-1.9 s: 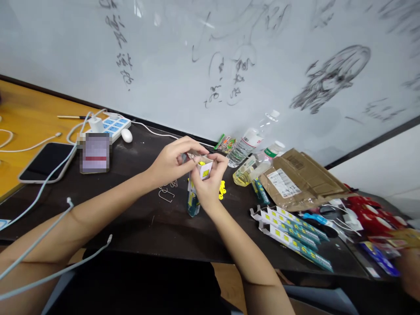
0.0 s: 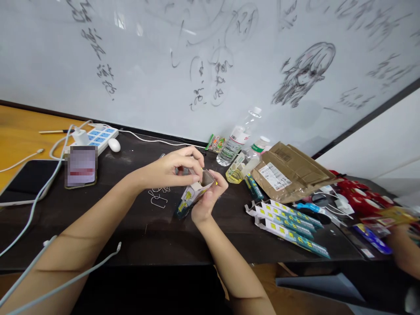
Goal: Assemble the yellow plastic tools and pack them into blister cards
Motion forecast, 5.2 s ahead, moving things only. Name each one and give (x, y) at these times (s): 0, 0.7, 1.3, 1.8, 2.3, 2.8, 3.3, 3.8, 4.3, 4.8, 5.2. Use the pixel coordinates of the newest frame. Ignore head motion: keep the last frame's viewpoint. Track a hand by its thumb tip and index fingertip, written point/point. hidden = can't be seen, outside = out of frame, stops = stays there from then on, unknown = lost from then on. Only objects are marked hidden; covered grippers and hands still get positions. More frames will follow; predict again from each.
teal and white packaging box: (190, 197) (189, 197) (185, 197) (183, 198) (182, 198) (182, 198) (182, 198) (163, 162) (162, 165) (169, 179) (284, 179)
left hand: (197, 179)/(201, 183) (194, 181)/(205, 184) (197, 173)/(204, 155) (202, 178)/(220, 165) (202, 178)/(225, 173) (198, 188)/(221, 178) (198, 178)/(215, 166) (155, 128)/(158, 123) (158, 136)/(157, 130) (168, 180)/(170, 172) (178, 202)/(184, 185)
right hand: (207, 190)/(211, 174) (201, 191)/(212, 176) (204, 191)/(202, 176) (197, 185)/(205, 175) (197, 185)/(202, 176) (194, 185)/(202, 173) (193, 180)/(197, 172) (183, 178)/(178, 179) (172, 187)/(171, 187) (164, 197)/(164, 198) (266, 198)/(261, 198)

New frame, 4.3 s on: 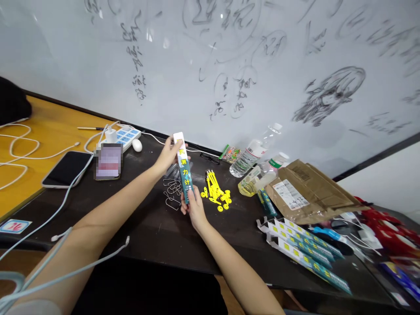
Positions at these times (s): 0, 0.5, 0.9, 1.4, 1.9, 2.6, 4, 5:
teal and white packaging box: (184, 168) (188, 183) (308, 197) (282, 196) (272, 198) stops
yellow plastic rod with metal tip: hidden hidden hidden hidden hidden (215, 179) (192, 191) (185, 194)
left hand: (182, 141)/(181, 136) (186, 183)/(187, 175) (194, 205)/(200, 190) (187, 194)/(192, 189) (184, 191)/(187, 193) (186, 196)/(190, 198) (187, 193)/(190, 193) (186, 194)/(188, 195)
right hand: (189, 190)/(187, 190) (181, 198)/(180, 199) (284, 214)/(277, 214) (276, 200)/(285, 199) (288, 190)/(288, 187) (215, 179)/(217, 179) (197, 196)/(196, 197) (204, 196)/(203, 193)

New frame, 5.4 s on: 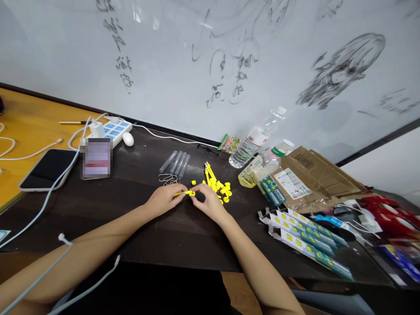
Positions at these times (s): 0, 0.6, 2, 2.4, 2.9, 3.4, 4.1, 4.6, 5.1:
yellow plastic rod with metal tip: (182, 193) (183, 195) (182, 197) (180, 196) (179, 200) (173, 178) (166, 170) (180, 193) (178, 193)
metal wire hook: hidden hidden hidden hidden hidden (169, 202) (169, 201) (190, 193) (188, 195)
left hand: (185, 194)/(188, 194) (183, 197)/(187, 195) (184, 199)/(187, 197) (185, 197)/(184, 198) (187, 201)/(188, 196) (169, 177)/(173, 177) (169, 170)/(171, 173) (187, 193)/(187, 193) (185, 188)/(186, 191)
right hand: (193, 197)/(190, 193) (195, 200)/(192, 192) (202, 191)/(200, 195) (191, 193)/(191, 192) (187, 195)/(193, 196) (178, 208)/(174, 201) (170, 190)/(169, 192) (194, 192)/(191, 193) (191, 196)/(188, 198)

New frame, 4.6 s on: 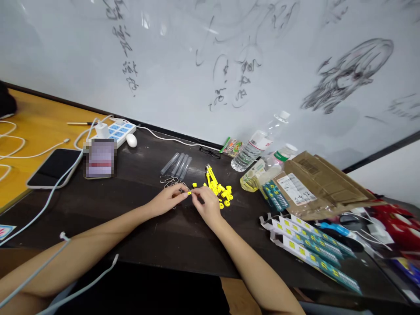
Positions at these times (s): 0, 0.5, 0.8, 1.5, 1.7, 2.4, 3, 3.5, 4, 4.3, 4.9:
yellow plastic rod with metal tip: (180, 195) (179, 195) (180, 195) (178, 196) (178, 198) (178, 200) (173, 198) stops
metal wire hook: (190, 195) (188, 197) (187, 199) (186, 204) (188, 203) (189, 200) (189, 196) (186, 200) stops
left hand: (187, 195)/(187, 195) (186, 190)/(186, 193) (186, 192)/(185, 198) (185, 193)/(186, 200) (187, 202)/(187, 205) (186, 201)/(184, 204) (186, 189)/(187, 190) (185, 188)/(188, 190) (185, 188)/(188, 190) (186, 188)/(188, 191) (188, 191)/(188, 195)

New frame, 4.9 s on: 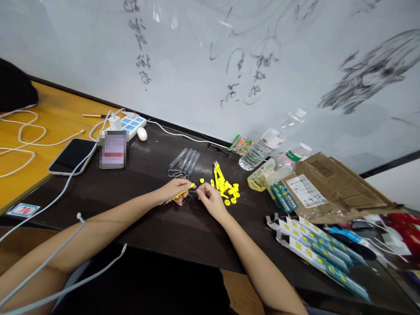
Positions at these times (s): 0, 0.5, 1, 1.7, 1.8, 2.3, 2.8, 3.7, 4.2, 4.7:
yellow plastic rod with metal tip: (182, 192) (186, 194) (185, 196) (188, 180) (187, 179) (188, 182) (186, 182) (189, 185) stops
metal wire hook: (194, 193) (198, 197) (193, 202) (195, 201) (194, 201) (193, 202) (191, 200) (191, 205) stops
left hand: (196, 185)/(196, 189) (197, 194)/(194, 196) (190, 202)/(193, 198) (196, 183)/(194, 189) (193, 180)/(192, 187) (197, 186)/(191, 190) (195, 186)/(189, 186) (196, 190)/(191, 193) stops
right hand: (198, 191)/(199, 195) (198, 189)/(200, 193) (191, 200)/(195, 200) (194, 191)/(197, 195) (194, 192)/(197, 195) (195, 193)/(198, 194) stops

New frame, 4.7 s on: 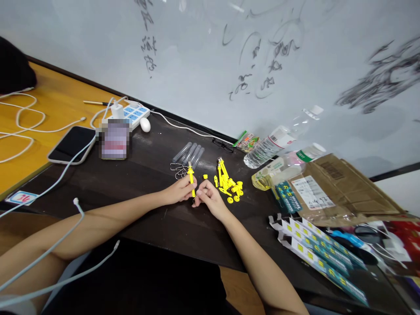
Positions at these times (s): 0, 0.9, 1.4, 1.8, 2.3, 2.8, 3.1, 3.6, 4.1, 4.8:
yellow plastic rod with metal tip: (192, 179) (187, 181) (188, 180) (186, 180) (186, 183) (187, 188) (188, 190) (188, 186) (192, 186) (192, 189)
yellow plastic ring cap: (191, 172) (182, 175) (182, 177) (181, 176) (180, 182) (182, 188) (183, 192) (183, 185) (186, 180) hidden
metal wire hook: (195, 200) (197, 195) (195, 192) (200, 187) (201, 187) (201, 189) (201, 190) (202, 191) (201, 198) (199, 194)
right hand: (198, 192)/(200, 192) (201, 186)/(207, 191) (202, 186)/(205, 191) (200, 187)/(207, 191) (203, 184)/(207, 190) (204, 184)/(208, 191) (202, 184)/(208, 191) (202, 185)/(207, 189) (202, 191)/(208, 192) (203, 185)/(207, 189)

